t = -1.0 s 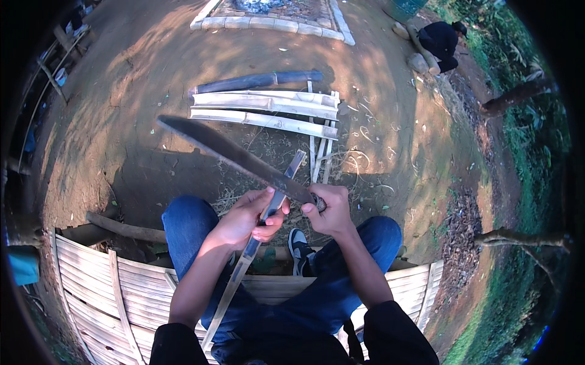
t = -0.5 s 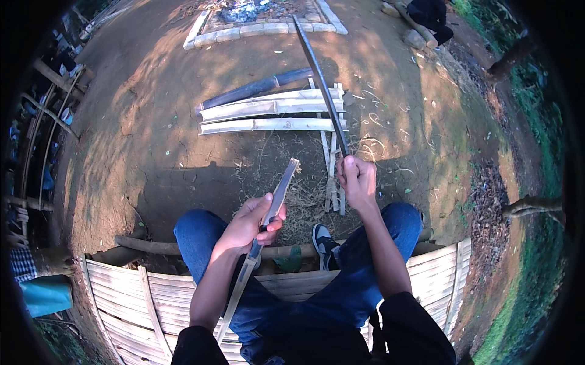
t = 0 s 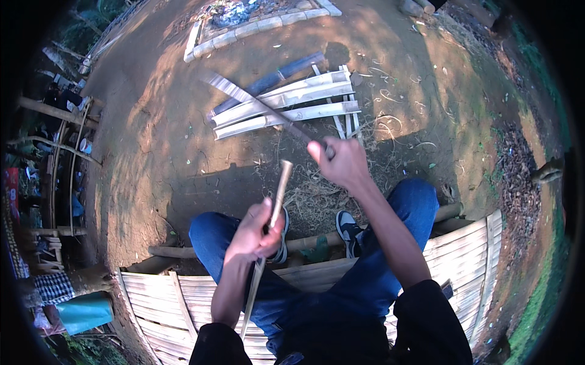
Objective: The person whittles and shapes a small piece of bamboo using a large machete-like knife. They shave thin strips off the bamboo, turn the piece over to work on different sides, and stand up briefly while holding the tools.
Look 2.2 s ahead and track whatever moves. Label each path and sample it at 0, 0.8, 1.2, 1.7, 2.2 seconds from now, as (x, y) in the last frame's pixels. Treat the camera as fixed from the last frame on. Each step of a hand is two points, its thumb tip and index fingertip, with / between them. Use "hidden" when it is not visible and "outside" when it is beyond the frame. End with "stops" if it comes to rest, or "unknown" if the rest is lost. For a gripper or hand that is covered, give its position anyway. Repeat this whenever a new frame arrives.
large machete: (267, 112) (232, 184) (230, 198) (308, 74) (219, 189)
thin bamboo strip: (265, 246) (260, 246) (259, 251) (251, 250) (265, 245)
left hand: (266, 195)/(277, 224) (268, 193)/(281, 206) (271, 197)/(271, 215) (260, 192)/(269, 201) (268, 195)/(270, 222)
right hand: (311, 148)/(328, 158) (295, 201)/(313, 189) (287, 208)/(310, 195) (339, 135)/(339, 157) (278, 204)/(301, 194)

